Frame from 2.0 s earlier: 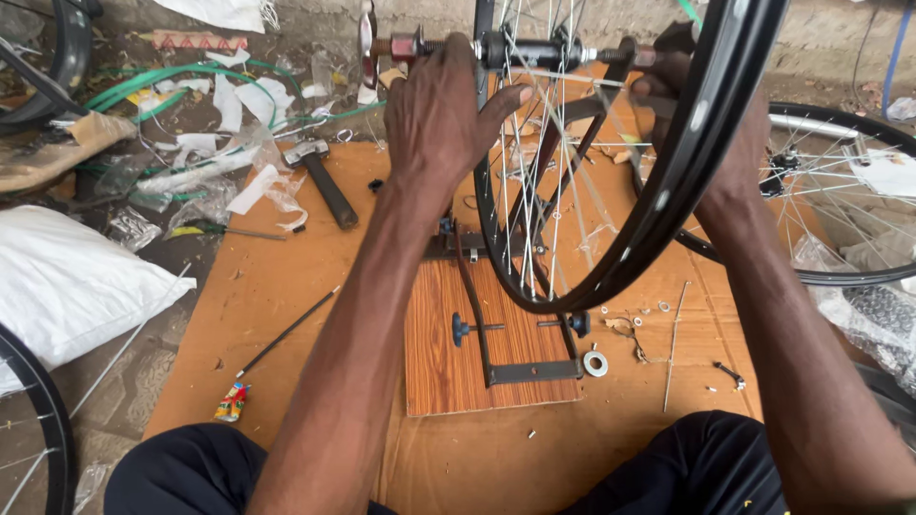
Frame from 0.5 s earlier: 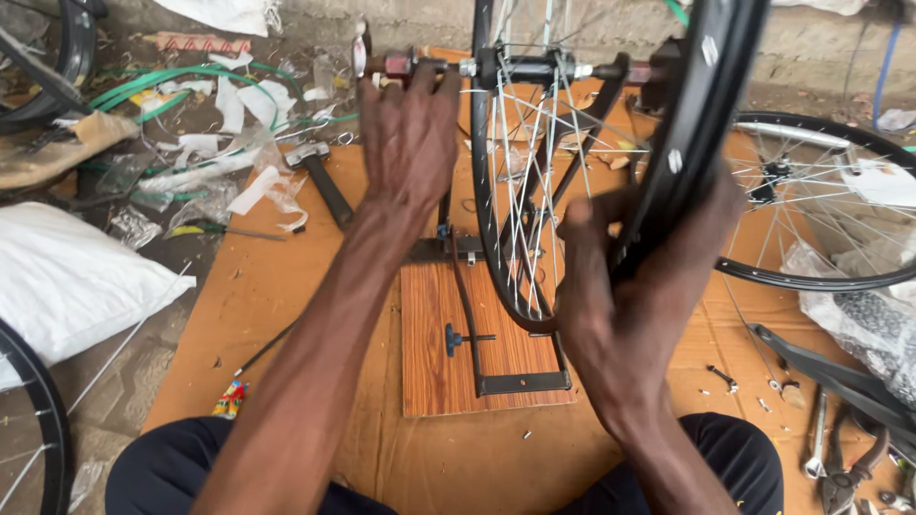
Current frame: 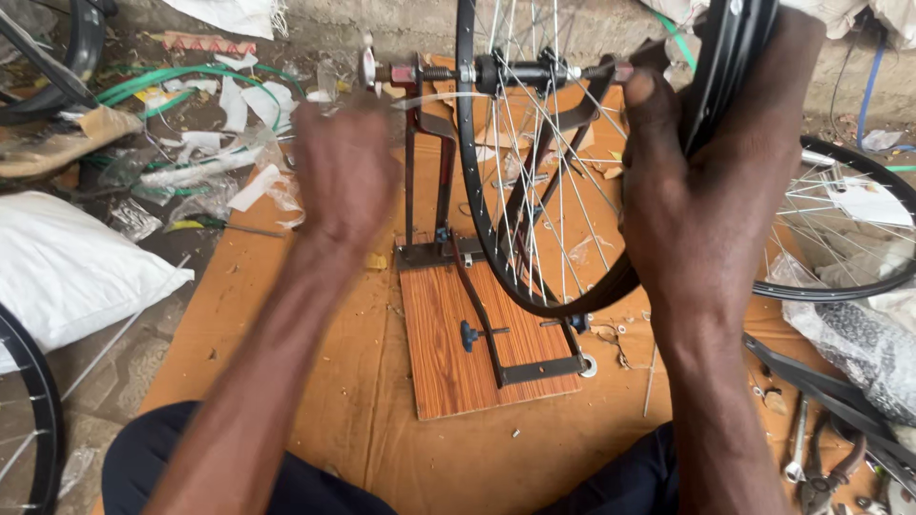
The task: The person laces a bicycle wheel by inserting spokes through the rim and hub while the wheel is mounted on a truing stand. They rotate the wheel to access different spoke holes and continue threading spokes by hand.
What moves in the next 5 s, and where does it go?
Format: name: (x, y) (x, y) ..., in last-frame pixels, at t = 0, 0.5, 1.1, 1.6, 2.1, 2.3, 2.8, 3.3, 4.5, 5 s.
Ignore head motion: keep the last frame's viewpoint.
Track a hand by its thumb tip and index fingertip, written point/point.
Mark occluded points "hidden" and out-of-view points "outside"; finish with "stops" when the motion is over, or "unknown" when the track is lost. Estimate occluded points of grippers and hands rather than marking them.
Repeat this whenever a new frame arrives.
black-rimmed bicycle wheel with a long hub: (594, 93) (633, 100) (653, 96) (594, 98) (602, 93) (610, 85) stops
straight silver spoke: (653, 365) (653, 365) (653, 365) (653, 365) (677, 312) (677, 299) (630, 284) hidden (420, 120) (420, 124)
left hand: (361, 129)/(367, 129) (55, 172)/(34, 164) (494, 220)/(492, 222) (558, 248)/(551, 245) (556, 250)/(542, 236) (523, 253)/(542, 236) (579, 238)/(544, 236) (578, 242)/(549, 245) (411, 124)/(411, 120) (419, 123)/(418, 121)
right hand: (642, 93)/(724, 53) (658, 119)/(731, 61) (616, 166)/(683, 108) (680, 332)/(694, 329) (663, 350)/(672, 344) (682, 328)/(686, 324) (702, 313)/(702, 310) (816, 313)/(814, 296) (828, 52)/(763, 98) (828, 31)/(776, 78)

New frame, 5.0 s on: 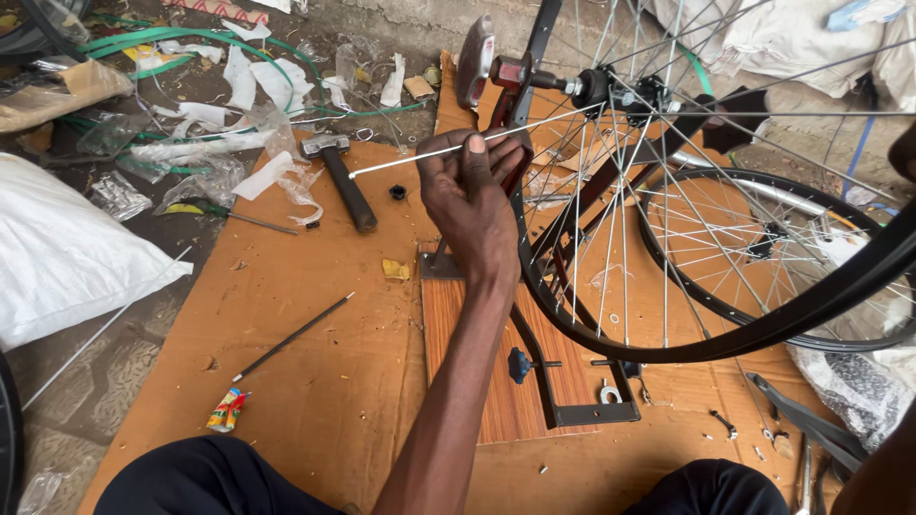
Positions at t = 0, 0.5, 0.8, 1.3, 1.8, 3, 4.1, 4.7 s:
black-rimmed bicycle wheel with a long hub: (680, 129) (680, 128) (680, 127) (684, 134) (706, 137) (697, 130) (703, 125) (711, 140)
straight silver spoke: (478, 140) (478, 127) (522, 115) (526, 118) (576, 111) (727, 66) (730, 82) (744, 73)
left hand: (479, 139)/(476, 135) (476, 127)/(473, 122) (527, 116)/(526, 107) (524, 113)/(538, 120) (567, 108)/(577, 118) (582, 129)/(564, 113) (594, 128)/(581, 115) (592, 116)/(589, 115)

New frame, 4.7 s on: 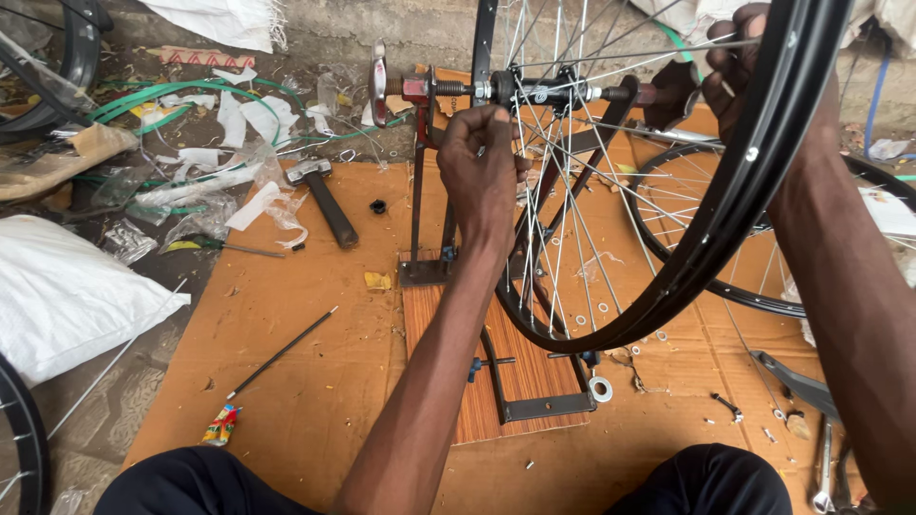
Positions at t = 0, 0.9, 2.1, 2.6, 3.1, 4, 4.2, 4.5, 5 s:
black-rimmed bicycle wheel with a long hub: (615, 122) (610, 113) (599, 87) (611, 104) (599, 86) (601, 88) (601, 88) (592, 91) (599, 82)
straight silver spoke: (634, 54) (642, 76) (645, 83) (637, 51) hidden hidden hidden hidden hidden
left hand: (505, 115)/(507, 113) (514, 146)/(508, 122) (639, 136)/(646, 32) (638, 8)/outside outside outside outside outside outside
right hand: (761, 11)/(748, 24) outside (711, 94)/(735, 84) outside/(676, 11) outside (658, 23)/outside (659, 39)/outside (649, 54)/outside (661, 49)/outside

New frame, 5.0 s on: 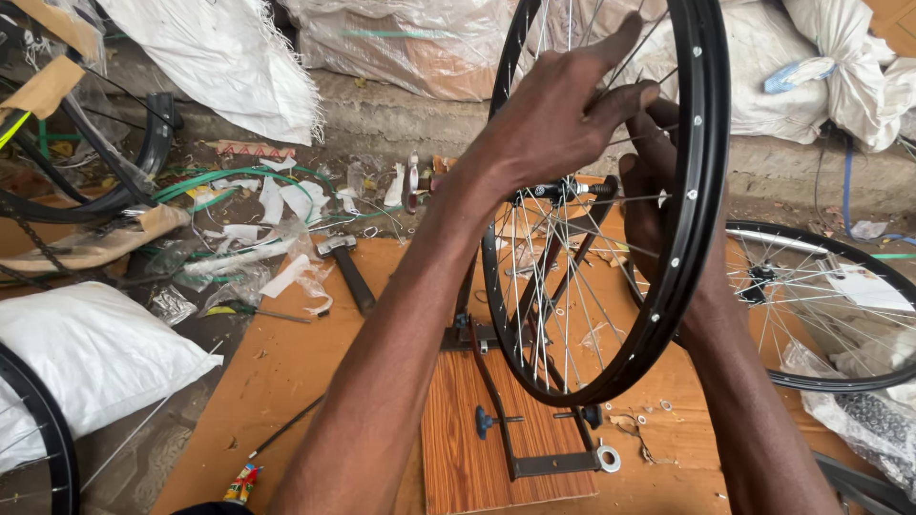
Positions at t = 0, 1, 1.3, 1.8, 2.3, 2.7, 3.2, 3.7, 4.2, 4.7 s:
black-rimmed bicycle wheel with a long hub: (590, 186) (594, 191) (593, 188) (592, 188) (594, 192) (590, 189) (605, 185) (606, 185) (608, 188) (632, 174)
straight silver spoke: hidden hidden (600, 168) (584, 149) (591, 163) (565, 168) (637, 157) (651, 130) hidden hidden
left hand: (652, 103)/(637, 20) (554, 136)/(565, 115) (513, 168)/(534, 134) (516, 165)/(530, 140) (573, 150)/(557, 121) (570, 180)/(573, 170) (634, 173)/(631, 170) (648, 135)/(641, 164) (589, 102)/(579, 118) (656, 64)/(671, 78)
right hand: (636, 163)/(630, 107) (624, 184)/(629, 161) (640, 169)/(628, 147) (583, 136)/(580, 125) (591, 153)/(586, 147) (729, 96)/(698, 80) (688, 63)/(708, 5) (681, 32)/(679, 33) (680, 70)/(697, 50) (663, 173)/(742, 81)

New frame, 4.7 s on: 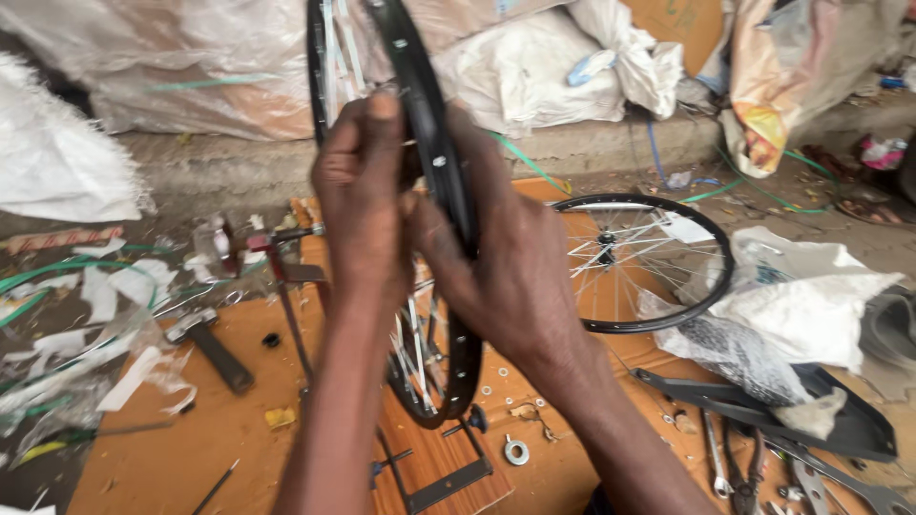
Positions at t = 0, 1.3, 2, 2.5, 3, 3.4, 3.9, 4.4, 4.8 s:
black-rimmed bicycle wheel with a long hub: (396, 207) (416, 244) (417, 186) (402, 220) (408, 209) (388, 231) (388, 247) (402, 213) (342, 218)
left hand: (381, 97)/(409, 106) (411, 137)/(413, 141) (434, 144)/(448, 139) (399, 151)/(423, 156) (407, 129)/(436, 139) (378, 124)/(397, 163) (373, 148)/(386, 152) (388, 126)/(403, 192) (358, 149)/(391, 155)
right hand: (420, 203)/(466, 103) (527, 435)/(526, 427) (512, 427)/(510, 424) (501, 434)/(499, 430) (505, 441)/(501, 433) (540, 448)/(533, 435) outside outside (536, 197)/(536, 171)

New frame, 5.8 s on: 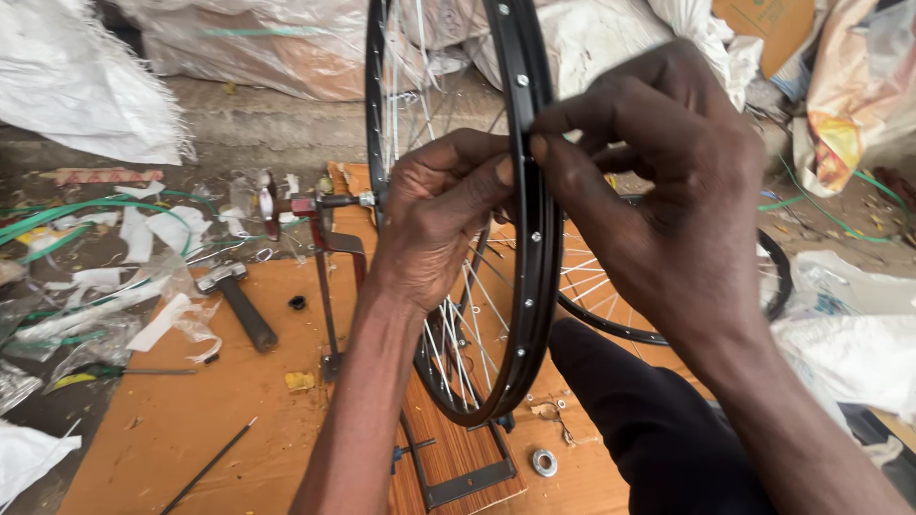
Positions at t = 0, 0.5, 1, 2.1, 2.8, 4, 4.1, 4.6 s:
black-rimmed bicycle wheel with a long hub: (461, 197) (464, 202) (459, 196) (461, 203) (465, 202) (469, 202) (466, 204) (476, 217)
small silver spoke nipple: (531, 133) (524, 160) (526, 162) (536, 138) (541, 134) (541, 149) stops
left hand: (509, 172)/(519, 155) (502, 171)/(511, 156) (507, 173)/(515, 158) (508, 141)/(533, 154) (516, 140)/(545, 159) (517, 153)/(545, 169) (517, 147)/(548, 172) (509, 156)/(550, 158)
right hand: (550, 147)/(550, 138) (542, 173)/(547, 156) (543, 177)/(549, 160) (566, 147)/(569, 142) (570, 145)/(566, 117) (589, 145)/(580, 123) (613, 145)/(598, 111) (606, 187)/(605, 163)

